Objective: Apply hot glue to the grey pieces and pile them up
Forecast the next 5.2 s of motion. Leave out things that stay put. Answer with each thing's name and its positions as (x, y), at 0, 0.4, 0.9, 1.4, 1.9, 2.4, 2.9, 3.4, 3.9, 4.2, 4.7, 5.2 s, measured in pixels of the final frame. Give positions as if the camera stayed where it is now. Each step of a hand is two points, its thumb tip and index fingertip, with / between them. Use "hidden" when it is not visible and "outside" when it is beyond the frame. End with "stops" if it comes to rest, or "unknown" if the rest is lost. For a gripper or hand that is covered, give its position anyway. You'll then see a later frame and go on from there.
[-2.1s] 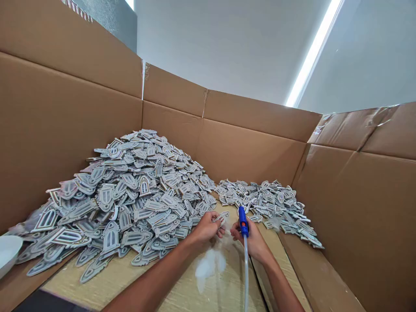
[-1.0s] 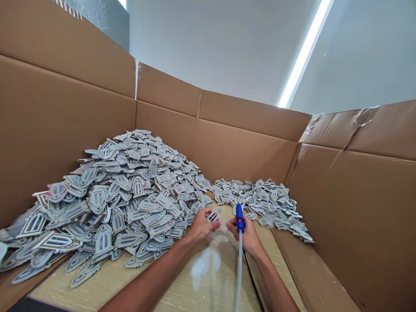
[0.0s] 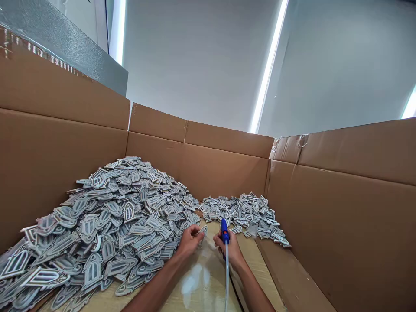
blue hot glue gun: (224, 231) (223, 231) (222, 231) (221, 232) (218, 232) (218, 233) (219, 231) (218, 233) (212, 233) (223, 228) (219, 232) (219, 232)
grey arched window piece: (201, 231) (204, 233) (208, 236) (206, 236) (202, 237) (201, 233) (201, 229) (200, 229) (198, 230) (198, 229) (202, 233) (202, 234)
left hand: (208, 232)/(201, 234) (210, 235)/(204, 230) (212, 240)/(210, 235) (214, 236)/(206, 235) (209, 231)/(205, 234) (210, 234)/(206, 233) (209, 233)/(204, 231) (209, 233)/(202, 230) (203, 236)/(202, 233) (201, 233)/(198, 237) (205, 228)/(200, 235) (205, 229)/(200, 235)
right hand: (212, 235)/(219, 236) (211, 238)/(217, 238) (212, 239)/(217, 238) (210, 236)/(218, 238) (216, 231)/(211, 245) (214, 232)/(213, 247) (214, 232)/(217, 252) (212, 233)/(216, 253) (206, 237)/(211, 241) (218, 228)/(218, 240) (214, 232)/(214, 246) (214, 231)/(215, 249)

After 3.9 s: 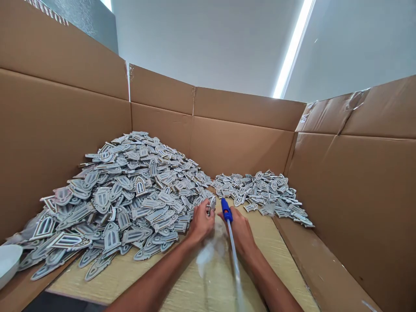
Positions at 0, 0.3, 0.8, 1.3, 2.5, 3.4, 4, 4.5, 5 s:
blue hot glue gun: (226, 210) (238, 205) (234, 209) (234, 209) (230, 213) (246, 203) (242, 205) (227, 218) (252, 211)
left hand: (217, 212)/(215, 209) (215, 208)/(212, 212) (219, 205)/(213, 211) (218, 205)/(214, 211) (215, 207)/(212, 212) (176, 189)/(172, 191) (146, 196)/(139, 195) (162, 197)/(161, 199) (212, 253)/(211, 240)
right hand: (220, 213)/(225, 217) (233, 205)/(233, 216) (229, 209)/(228, 221) (229, 208)/(229, 225) (222, 215)/(226, 225) (238, 201)/(239, 216) (235, 203)/(236, 217) (224, 233)/(227, 229) (248, 214)/(248, 214)

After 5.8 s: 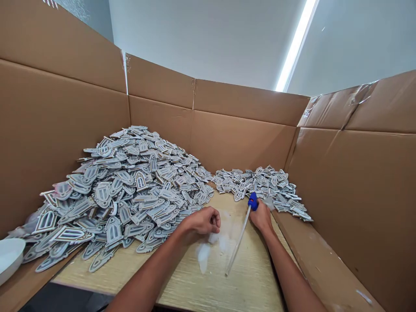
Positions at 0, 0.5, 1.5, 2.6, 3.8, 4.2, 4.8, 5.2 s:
blue hot glue gun: (253, 201) (243, 202) (246, 202) (240, 203) (239, 202) (234, 205) stops
grey arched window piece: hidden (230, 206) (224, 205) (225, 208) (215, 202) stops
left hand: (218, 232)/(219, 230) (223, 224)/(223, 224) (224, 217)/(220, 210) (230, 216)/(230, 214) (221, 198)/(217, 202) (220, 201)/(217, 202) (219, 206)/(219, 201) (218, 205)/(218, 201)
right hand: (251, 209)/(249, 205) (230, 206)/(236, 208) (230, 203)/(234, 207) (232, 205)/(235, 207) (232, 202)/(227, 209) (227, 204)/(226, 217) (227, 203)/(231, 220) (225, 205)/(228, 221)

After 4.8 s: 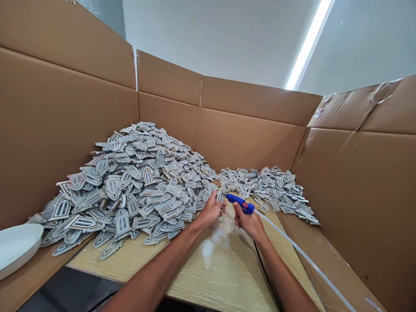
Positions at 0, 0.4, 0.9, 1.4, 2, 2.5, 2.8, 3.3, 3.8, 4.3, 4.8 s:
blue hot glue gun: (240, 203) (238, 205) (233, 205) (241, 204) (240, 205) (238, 205) (235, 205) (259, 197) (258, 198) (255, 199) (258, 205)
grey arched window piece: (220, 198) (219, 199) (218, 195) (220, 200) (221, 203) (220, 203) (219, 202) (225, 226) hidden hidden hidden
left hand: (224, 204)/(224, 199) (222, 203)/(223, 199) (219, 206)/(220, 196) (219, 197)/(218, 202) (222, 198)/(219, 203) (222, 198)/(218, 204) (222, 198)/(219, 204) (232, 224)/(222, 219) (187, 141)/(178, 140) (221, 202)/(223, 204) (222, 224)/(222, 223)
right hand: (233, 202)/(236, 218) (230, 203)/(233, 219) (226, 205)/(230, 215) (236, 201)/(236, 217) (234, 203)/(239, 221) (231, 204)/(235, 220) (227, 206)/(231, 215) (252, 191)/(247, 206) (249, 192)/(245, 207) (247, 199)/(247, 209) (257, 212)/(255, 207)

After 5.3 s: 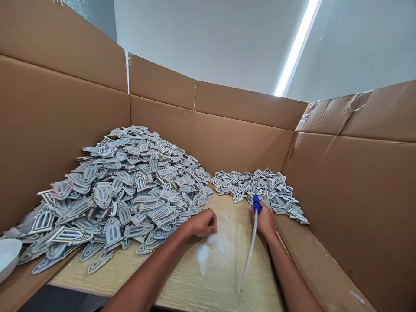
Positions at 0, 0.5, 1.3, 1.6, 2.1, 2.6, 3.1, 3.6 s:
blue hot glue gun: (257, 203) (239, 203) (234, 207) (234, 207) (238, 205) (241, 205) (239, 205) (235, 205)
grey arched window piece: hidden (229, 209) (222, 220) (221, 218) (218, 208) stops
left hand: (214, 231)/(214, 233) (217, 231)/(216, 230) (224, 212)/(219, 211) (226, 222)/(223, 212) (219, 211)/(216, 202) (219, 207)/(214, 200) (223, 208)/(215, 201) (224, 209)/(215, 204)
right hand: (252, 210)/(252, 209) (229, 211)/(234, 212) (220, 214)/(228, 218) (222, 213)/(228, 216) (225, 209)/(232, 214) stops

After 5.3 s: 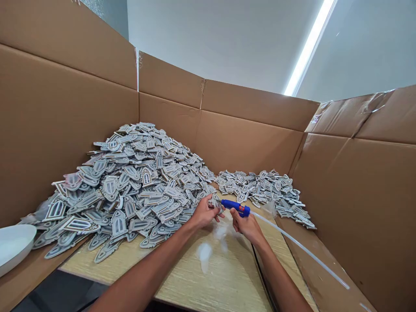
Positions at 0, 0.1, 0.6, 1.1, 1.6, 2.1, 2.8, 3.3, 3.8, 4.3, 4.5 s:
blue hot glue gun: (235, 207) (233, 207) (226, 213) (242, 204) (237, 207) (237, 206) (238, 204) (242, 203) stops
grey arched window piece: (216, 204) (215, 202) (212, 200) (213, 201) (216, 205) (216, 205) (217, 206) (223, 210) (226, 215) stops
left hand: (228, 209)/(220, 202) (225, 207)/(219, 201) (215, 208)/(214, 197) (213, 201)/(211, 204) (218, 200)/(214, 205) (218, 200)/(213, 206) (220, 204)/(213, 208) (228, 209)/(222, 211) (230, 215)/(224, 220) stops
right hand: (229, 207)/(235, 226) (226, 208)/(230, 224) (217, 216)/(222, 222) (235, 203)/(235, 215) (232, 206)/(231, 221) (232, 205)/(234, 223) (229, 207)/(234, 214) (229, 206)/(230, 209) (228, 208)/(233, 212) (232, 205)/(235, 211) (227, 208)/(232, 212)

